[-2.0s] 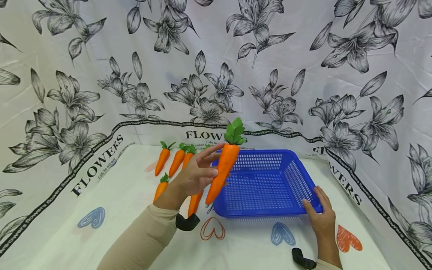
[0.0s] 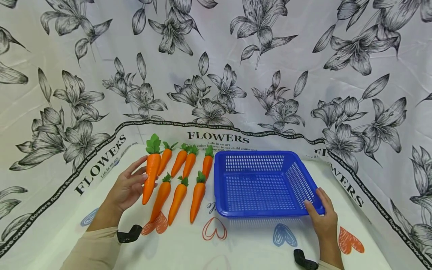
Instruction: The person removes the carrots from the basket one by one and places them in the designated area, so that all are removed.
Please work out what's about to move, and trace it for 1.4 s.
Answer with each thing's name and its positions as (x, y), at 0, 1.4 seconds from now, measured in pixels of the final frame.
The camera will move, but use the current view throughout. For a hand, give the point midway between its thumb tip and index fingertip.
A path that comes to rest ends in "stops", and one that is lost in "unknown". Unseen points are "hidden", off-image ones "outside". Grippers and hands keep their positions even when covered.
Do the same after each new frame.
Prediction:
orange toy carrot with green leaves: (151, 171) (148, 195)
left hand: (142, 166) (142, 191)

